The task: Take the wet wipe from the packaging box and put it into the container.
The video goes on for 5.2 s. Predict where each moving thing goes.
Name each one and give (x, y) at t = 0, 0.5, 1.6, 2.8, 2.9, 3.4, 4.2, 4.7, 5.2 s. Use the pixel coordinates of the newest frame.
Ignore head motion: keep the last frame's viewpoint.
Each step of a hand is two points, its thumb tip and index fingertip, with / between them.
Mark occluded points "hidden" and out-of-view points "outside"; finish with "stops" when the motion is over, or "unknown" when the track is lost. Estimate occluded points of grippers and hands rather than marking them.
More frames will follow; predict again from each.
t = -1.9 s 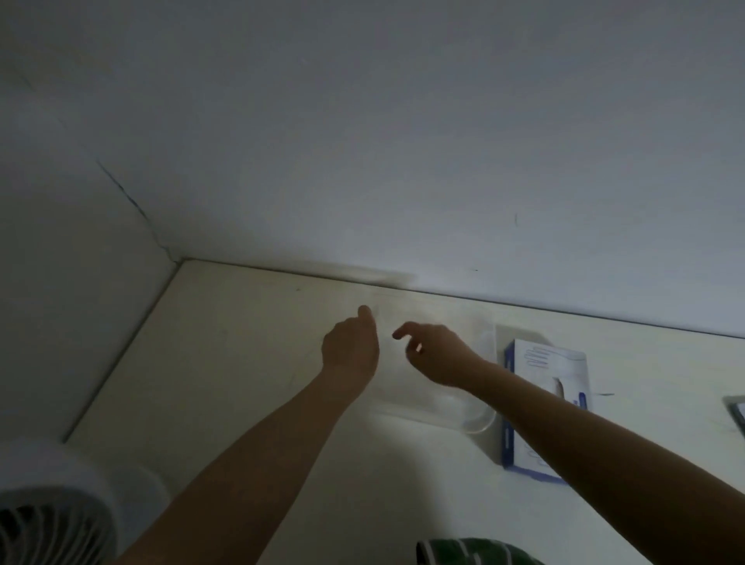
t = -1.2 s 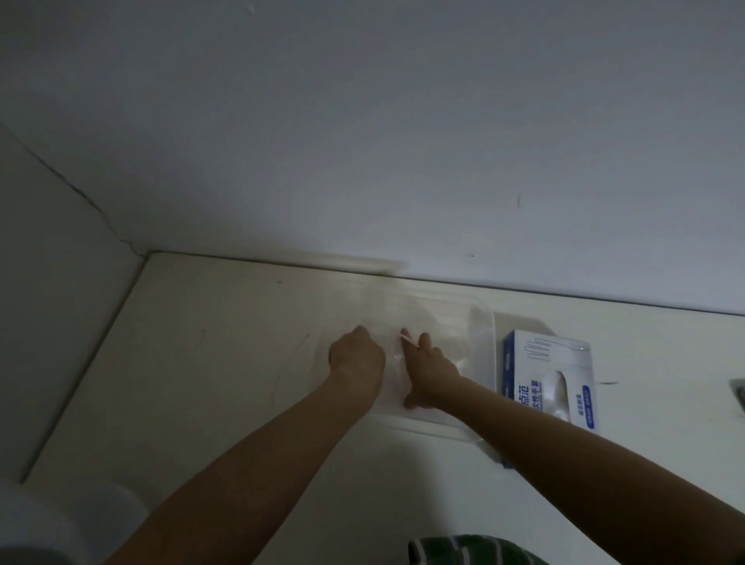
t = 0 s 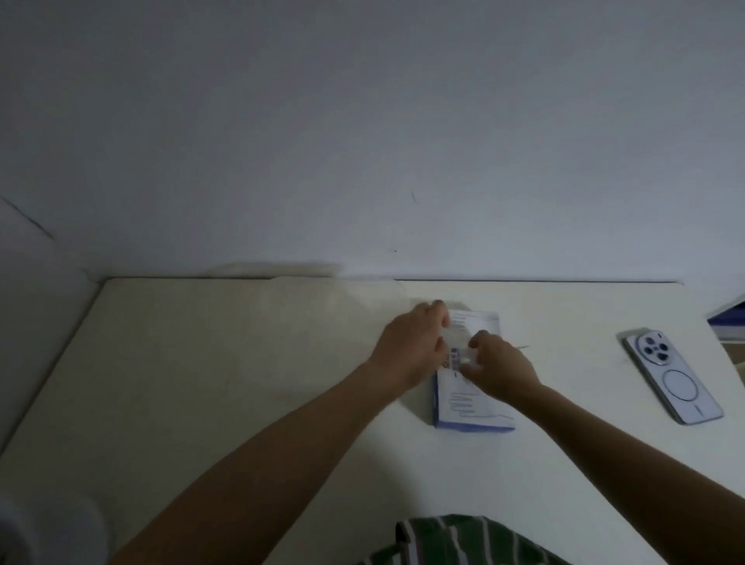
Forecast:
thin clear plastic glove: hidden (467, 356) (471, 358) (467, 340) (447, 349) (347, 327) (337, 348) (338, 357) (334, 355)
left hand: (442, 329)/(444, 318) (482, 386)/(451, 333) (481, 384)/(452, 337) (453, 296)/(451, 314) (425, 301)/(422, 312) (305, 300)/(306, 310) (301, 325)/(308, 307) (313, 389)/(307, 319) (313, 364)/(297, 320)
right hand: (456, 361)/(468, 347) (472, 361)/(474, 367) (471, 347)/(480, 351) (472, 332)/(439, 330) (449, 334)/(425, 340) (389, 294)/(383, 281) (339, 371)/(337, 333) (357, 360)/(348, 321) (346, 366)/(346, 327)

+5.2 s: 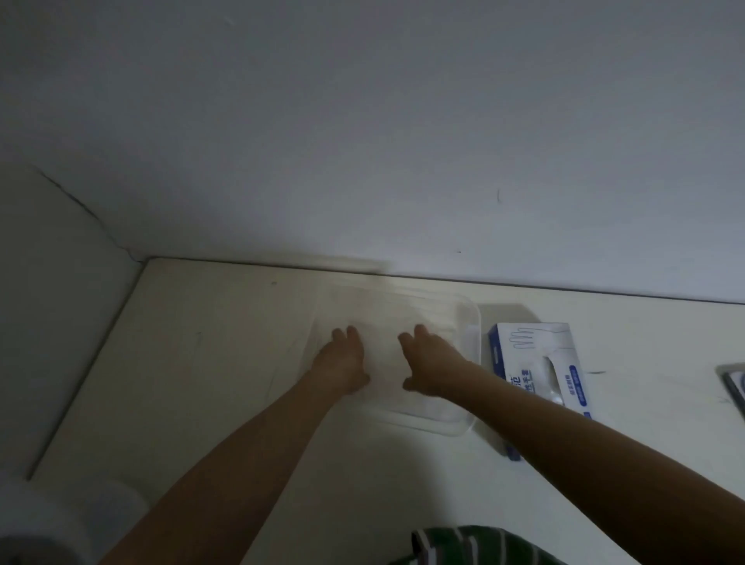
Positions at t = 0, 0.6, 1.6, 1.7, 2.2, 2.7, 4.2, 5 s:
white and blue cardboard box: (541, 386) (538, 389) (527, 387) (525, 386) (523, 382) (528, 388) (539, 383) (539, 383)
thin clear plastic glove: (387, 366) (375, 353) (375, 353) (375, 353) (375, 353) (375, 353) (375, 353) hidden
thin clear plastic glove: hidden hidden (544, 382) (549, 384) (552, 384) (550, 400) (492, 336) (387, 357)
left hand: (365, 374)/(348, 323) (556, 391)/(543, 362) (556, 421)/(516, 361) (555, 421)/(514, 353) (552, 419)/(511, 342) (541, 414)/(518, 350) (464, 303)/(458, 304) (352, 322)/(353, 297)
right hand: (401, 381)/(402, 336) (553, 387)/(550, 378) (548, 382)/(548, 391) (546, 382)/(547, 387) (556, 382)/(557, 385) (551, 392)/(567, 401) (537, 331)/(526, 331) (399, 389)/(388, 332)

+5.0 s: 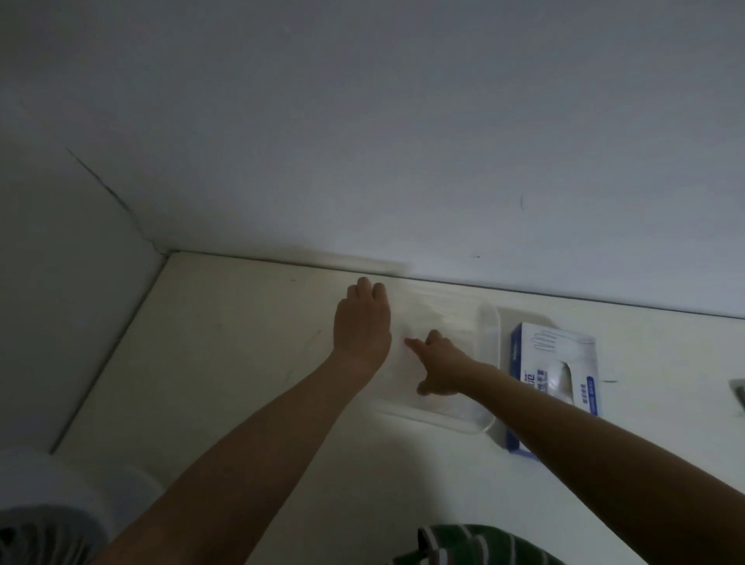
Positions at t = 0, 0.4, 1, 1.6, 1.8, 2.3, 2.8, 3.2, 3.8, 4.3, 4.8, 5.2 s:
thin clear plastic glove: hidden hidden hidden hidden (553, 384) (575, 385) (549, 387) (571, 396) (572, 389) (575, 395) (582, 391) (595, 358)
left hand: (373, 319)/(374, 295) (390, 389)/(383, 325) (391, 360)/(377, 334) (576, 396)/(560, 359) (555, 404)/(536, 353) (549, 418)/(535, 345) (547, 415)/(530, 352) (548, 416)/(531, 351) (564, 414)/(535, 354) (582, 414)/(556, 371) (582, 420)/(559, 386) (576, 414)/(555, 394)
right hand: (415, 389)/(405, 332) (413, 375)/(403, 336) (416, 369)/(412, 346) (564, 393)/(562, 382) (556, 386)/(561, 382) (589, 341)/(582, 345) (558, 387)/(558, 397) (569, 398)/(574, 396) (576, 393)/(590, 383) (574, 388)/(587, 398) (587, 374)/(600, 394) (625, 334)/(611, 339)

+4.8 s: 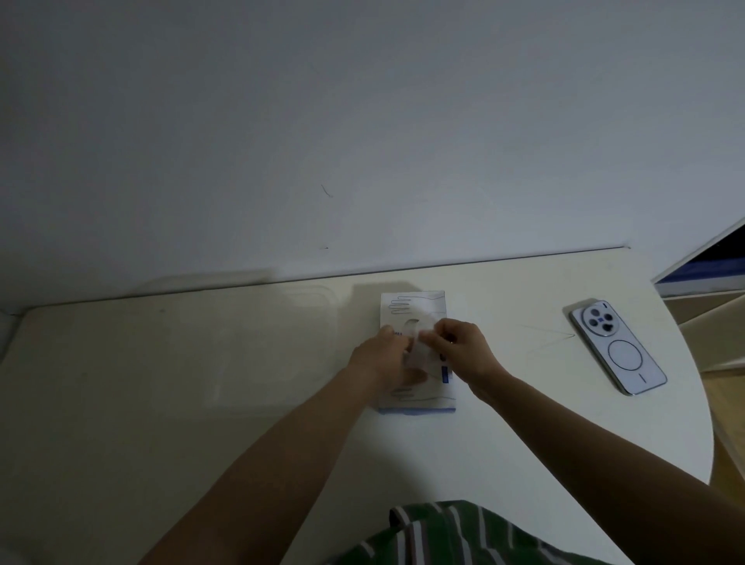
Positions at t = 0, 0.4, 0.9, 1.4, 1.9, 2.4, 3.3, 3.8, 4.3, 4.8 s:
thin clear plastic glove: (419, 350) (421, 317) (442, 339) (389, 339) (296, 349) (263, 360) (265, 361) (280, 366) (280, 365) (265, 362)
left hand: (429, 375)/(415, 350) (422, 372)/(408, 358) (419, 306)/(435, 335) (368, 296)/(362, 305) (268, 301)/(264, 309) (229, 307)/(228, 321) (226, 333)/(219, 323) (261, 383)/(256, 333) (263, 402)/(255, 331) (317, 310)/(322, 302)
right hand: (421, 333)/(432, 348) (441, 290)/(430, 297) (461, 298)/(431, 304) (400, 329)/(397, 317) (313, 317)/(316, 332) (272, 313)/(278, 323) (278, 381)/(273, 344) (296, 390)/(285, 340) (299, 397)/(297, 338) (373, 302)/(364, 304)

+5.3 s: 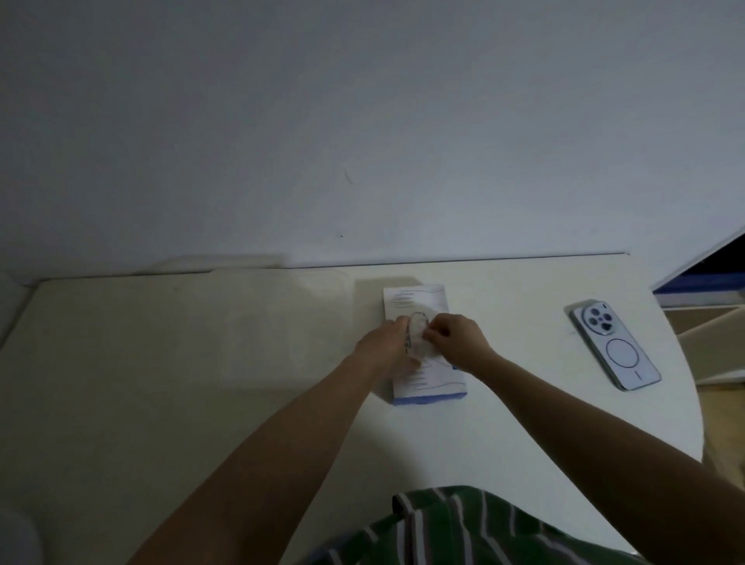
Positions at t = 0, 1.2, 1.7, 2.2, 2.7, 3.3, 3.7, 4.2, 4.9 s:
thin clear plastic glove: (419, 335) (439, 300) (434, 305) (360, 323) (288, 327) (293, 350) (287, 351) (282, 345) (282, 345)
left hand: (422, 361)/(409, 322) (425, 361)/(414, 333) (391, 272)/(400, 278) (326, 279)/(328, 290) (233, 288)/(232, 297) (284, 368)/(276, 322) (275, 382)/(270, 316) (380, 298)/(385, 292) (429, 360)/(412, 315)
right hand: (425, 331)/(428, 339) (453, 278)/(449, 294) (462, 287)/(461, 291) (363, 297)/(346, 305) (302, 272)/(292, 256) (295, 368)/(290, 324) (285, 354)/(292, 321) (418, 321)/(412, 315) (429, 300)/(428, 307)

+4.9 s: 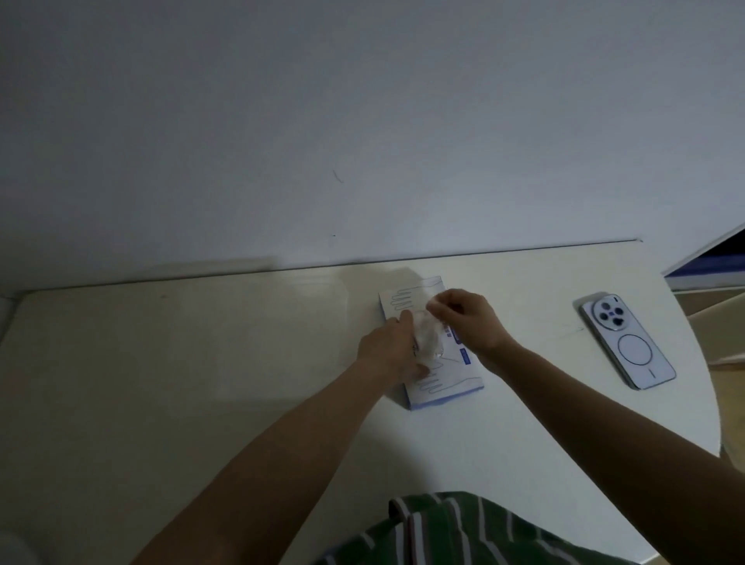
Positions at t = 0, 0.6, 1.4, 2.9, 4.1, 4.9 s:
thin clear plastic glove: (428, 332) (432, 326) (481, 335) (289, 346) (287, 355) (272, 348)
left hand: (430, 366)/(411, 318) (425, 357)/(408, 319) (419, 336)/(413, 315) (240, 302)/(238, 312) (267, 397)/(247, 325) (425, 327)/(413, 307)
right hand: (428, 304)/(427, 311) (432, 316)/(447, 332) (499, 292)/(478, 303) (335, 272)/(331, 257) (304, 384)/(309, 314) (423, 330)/(420, 316)

